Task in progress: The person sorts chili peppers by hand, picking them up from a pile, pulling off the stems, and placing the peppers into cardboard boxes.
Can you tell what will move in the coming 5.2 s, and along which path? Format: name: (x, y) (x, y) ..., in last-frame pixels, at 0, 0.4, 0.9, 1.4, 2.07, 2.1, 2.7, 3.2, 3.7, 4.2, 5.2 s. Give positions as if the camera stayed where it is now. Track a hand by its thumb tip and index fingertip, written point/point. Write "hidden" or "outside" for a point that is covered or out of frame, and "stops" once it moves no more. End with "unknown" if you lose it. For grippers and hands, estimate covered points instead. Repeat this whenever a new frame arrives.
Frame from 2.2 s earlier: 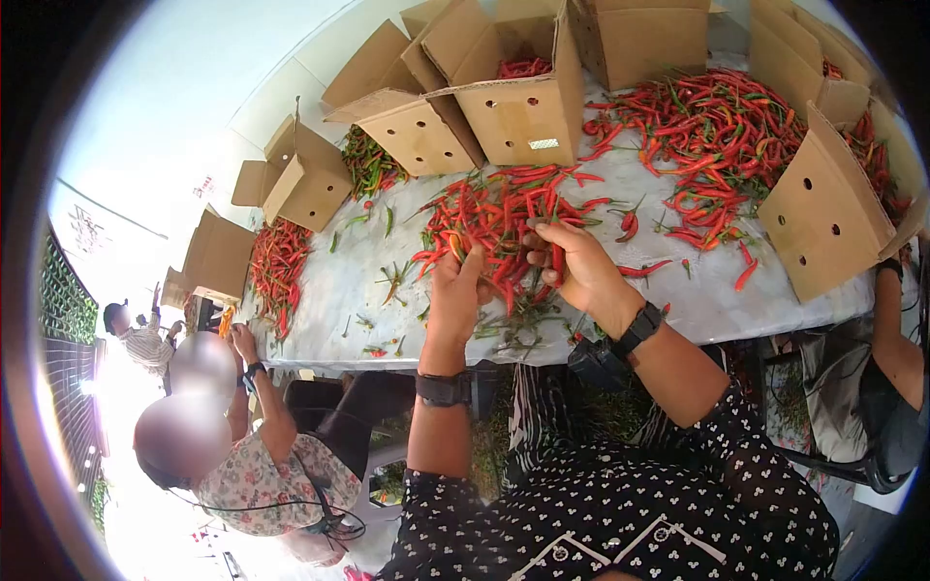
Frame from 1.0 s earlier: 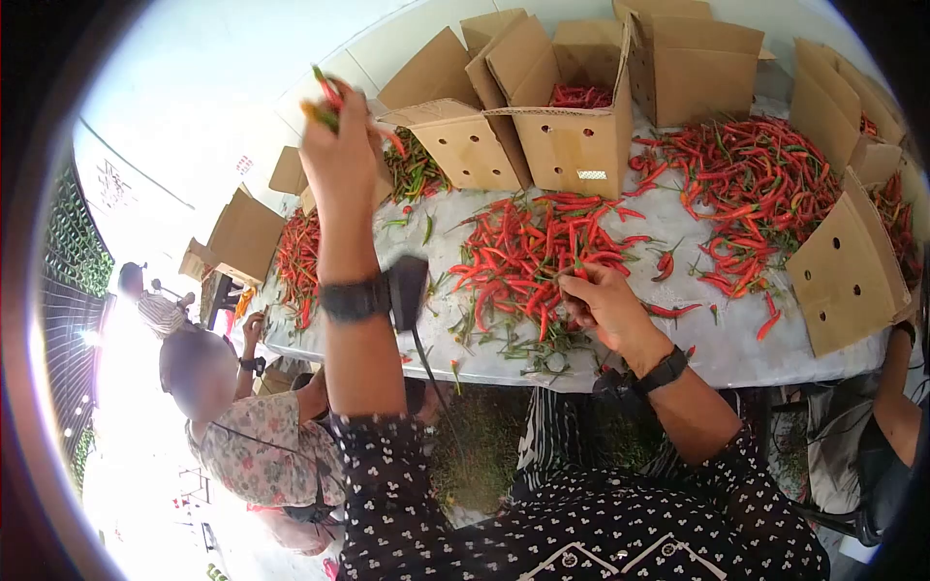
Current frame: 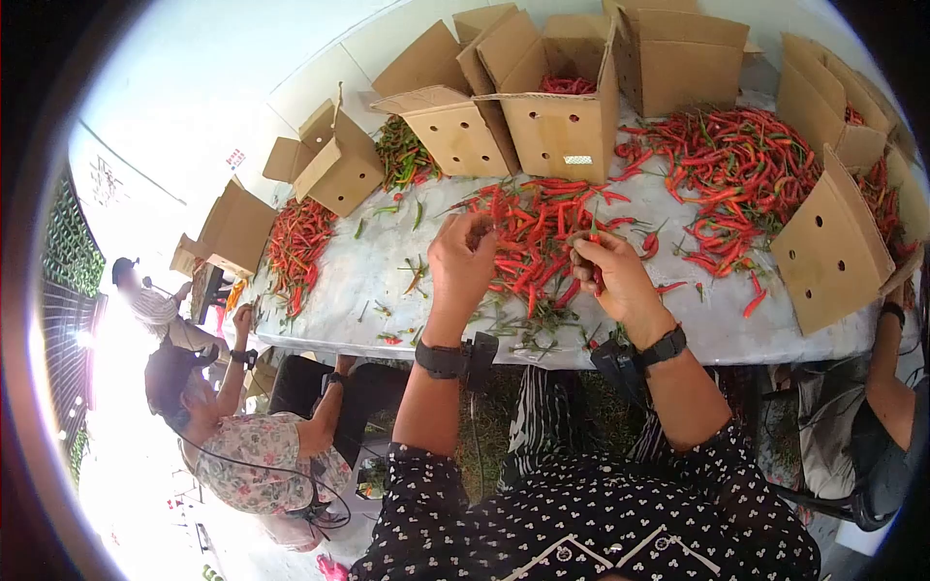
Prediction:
bunch of red chilies: (593, 254) (578, 256) (556, 284) (587, 246) (593, 246) (596, 241) (700, 208) (652, 218) (720, 206) (685, 215) (584, 264)
small red chili: hidden (501, 257) (502, 278) (727, 340) hidden hidden hidden hidden hidden hidden hidden
left hand: (491, 236)/(488, 225) (490, 245)/(490, 240) (475, 250)/(479, 249) (710, 331)/(732, 314) (601, 242)/(596, 239) (613, 249)/(609, 241) (644, 282)/(645, 267) (616, 243)/(615, 235) (628, 220)/(615, 214) (630, 247)/(617, 229) (540, 272)/(540, 264)
right hand: (578, 242)/(574, 242) (555, 264)/(551, 246) (540, 292)/(543, 280) (569, 244)/(572, 248) (575, 251)/(576, 246) (574, 249)/(575, 245) (690, 191)/(686, 199) (628, 216)/(631, 224) (731, 188)/(723, 200) (680, 192)/(677, 204) (562, 276)/(560, 282)

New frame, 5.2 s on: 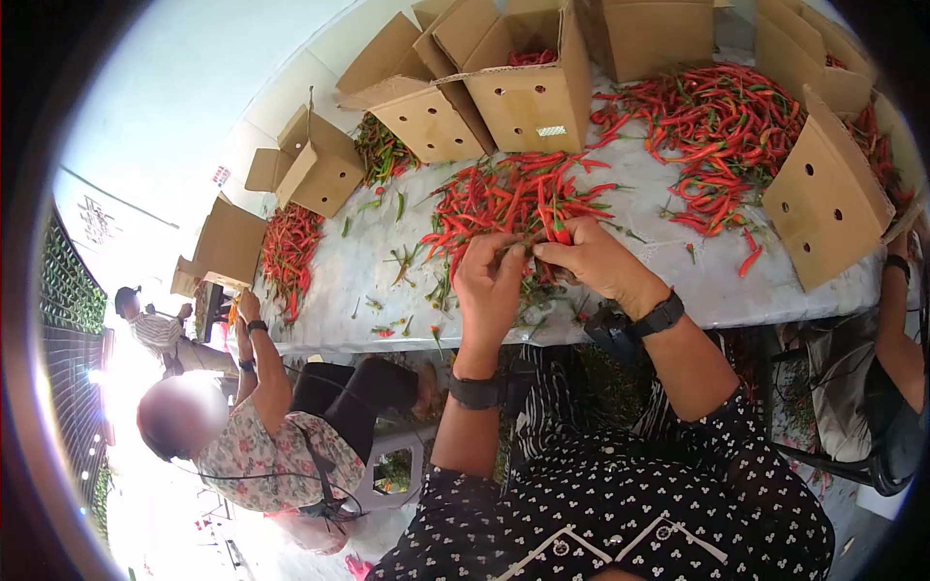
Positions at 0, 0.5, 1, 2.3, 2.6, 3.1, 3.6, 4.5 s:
bunch of red chilies: (559, 235) (558, 235) (558, 234) (589, 224) (594, 213) (557, 247) (563, 246) (549, 254)
left hand: (515, 249)/(515, 240) (484, 253)/(493, 246) (491, 261)/(499, 260) (550, 277)/(543, 260) (540, 260)/(532, 252) (511, 251)/(517, 248) (479, 267)/(474, 263) (511, 270)/(509, 265)
right hand: (537, 250)/(537, 257) (532, 247)/(529, 252) (529, 247)/(528, 248) (570, 202)/(573, 210) (563, 209)/(568, 217) (534, 267)/(535, 260) (538, 242)/(546, 253) (527, 278)/(531, 277)

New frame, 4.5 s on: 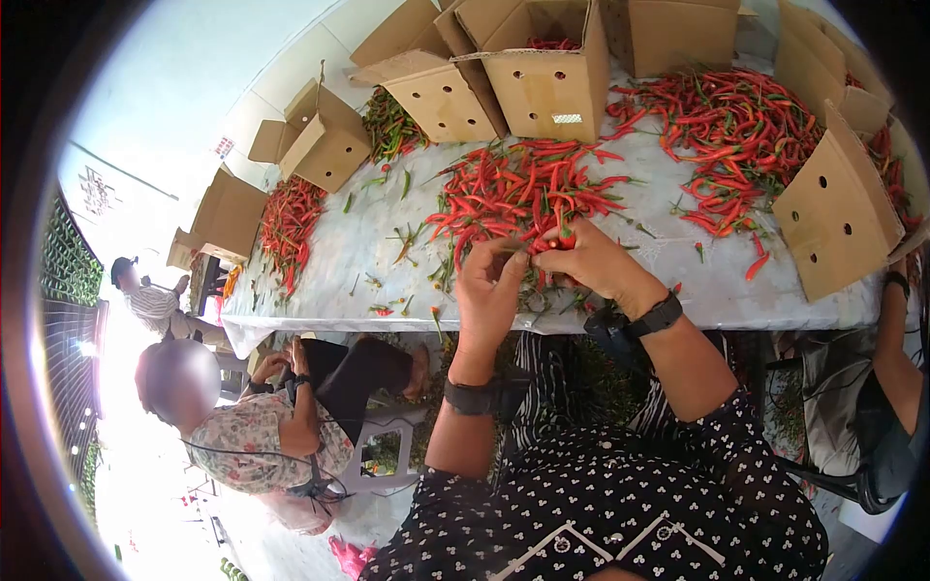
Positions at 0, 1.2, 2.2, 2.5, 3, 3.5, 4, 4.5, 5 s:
bunch of red chilies: (559, 241) (578, 222) (540, 148) (519, 2) hidden hidden hidden hidden hidden
red chili: hidden hidden hidden hidden hidden hidden (536, 227) (511, 244) (515, 244)
left hand: (520, 254)/(518, 249) (536, 253)/(527, 251) (458, 259)/(453, 264) (464, 261)/(459, 262) (473, 260)/(467, 265) (476, 246)/(471, 240) (533, 229)/(526, 234) (535, 240)/(528, 235) (507, 229)/(499, 231)
right hand: (536, 264)/(539, 263) (554, 217)/(558, 212) (521, 149)/(527, 151) outside (594, 203)/(598, 191) (539, 228)/(560, 233) (540, 239)/(541, 249) (533, 254)/(540, 255) (545, 249)/(550, 257)

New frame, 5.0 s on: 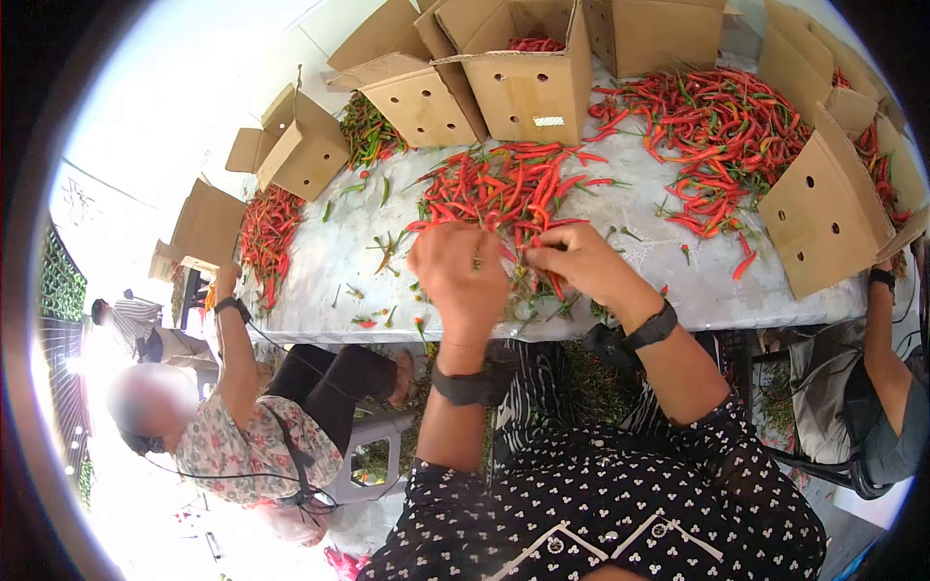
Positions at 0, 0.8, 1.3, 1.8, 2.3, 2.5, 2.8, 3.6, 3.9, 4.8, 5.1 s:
red chili: (501, 253) (353, 25) hidden hidden hidden hidden hidden hidden hidden hidden hidden
bunch of red chilies: (549, 270) (583, 217) (624, 203) (606, 195) (593, 190) (593, 184) (635, 188) (613, 178) (605, 177) (611, 180) (645, 186)
left hand: (493, 238)/(485, 240) (372, 48)/(359, 71) (549, 184)/(537, 176) (540, 194)/(528, 186) (564, 192)/(568, 192) (563, 178)/(575, 174) (565, 194)/(554, 181) (590, 209)/(578, 196) (571, 223)/(566, 229) (586, 239)/(588, 240) (577, 258)/(574, 241)
right hand: (531, 256)/(537, 264) (576, 191)/(572, 206) (621, 171)/(615, 176) (593, 186)/(587, 188) (575, 196)/(570, 191) (576, 200)/(572, 194) (633, 168)/(626, 177) (595, 180)/(593, 185) (591, 183)/(587, 191) (603, 178)/(597, 198) (644, 164)/(635, 178)

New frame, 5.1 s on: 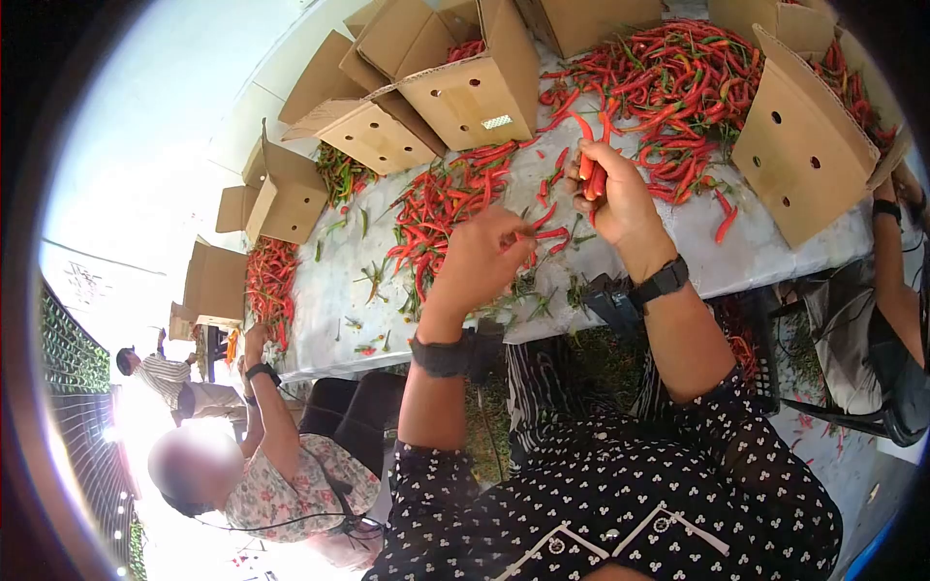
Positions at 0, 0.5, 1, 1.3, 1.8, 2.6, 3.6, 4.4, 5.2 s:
bunch of red chilies: (591, 167) (582, 172) (558, 177) (566, 176) (581, 175) (590, 168) (383, 53) hidden hidden
red-green chili: hidden hidden hidden hidden hidden hidden (411, 194) (503, 189) (473, 271)
left hand: (536, 256)/(532, 239) (526, 221)/(520, 213) (529, 213)/(536, 219) (504, 191)/(517, 192) (519, 160)/(520, 159) (502, 175)/(495, 167) (422, 201)/(434, 193) (504, 199)/(497, 181) (417, 320)/(407, 311)
right hand: (585, 144)/(579, 161) (564, 154)/(562, 162) (531, 189)/(536, 189) (548, 168)/(549, 178) (570, 160)/(566, 165) (583, 149)/(578, 155) outside (526, 160)/(532, 169) (458, 293)/(467, 286)

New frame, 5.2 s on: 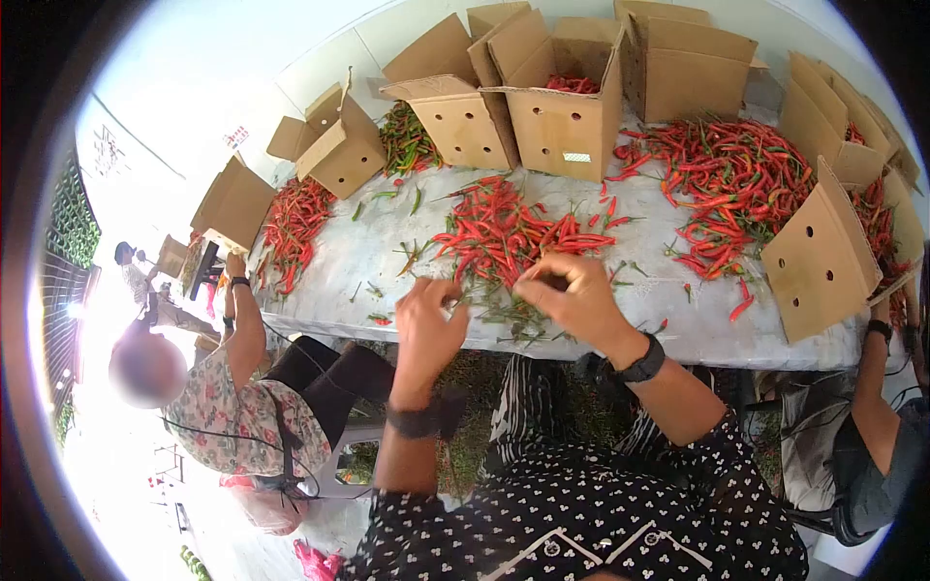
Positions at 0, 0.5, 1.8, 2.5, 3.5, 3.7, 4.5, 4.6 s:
bunch of red chilies: hidden hidden (601, 238) (574, 242) (579, 257) (590, 245) (590, 242) (581, 249)
left hand: (462, 305)/(455, 293) (448, 309)/(447, 302) (554, 255)/(545, 241) (556, 238)/(555, 242) (567, 274)/(577, 236) (563, 271)/(571, 262) (557, 284)/(560, 272) (557, 280)/(554, 267)
right hand: (522, 290)/(529, 288) (529, 292)/(531, 280) (595, 257)/(603, 254) (574, 263)/(566, 259) (571, 272)/(573, 259) (580, 259)/(579, 249) (577, 259)/(586, 254) (570, 265)/(575, 259)

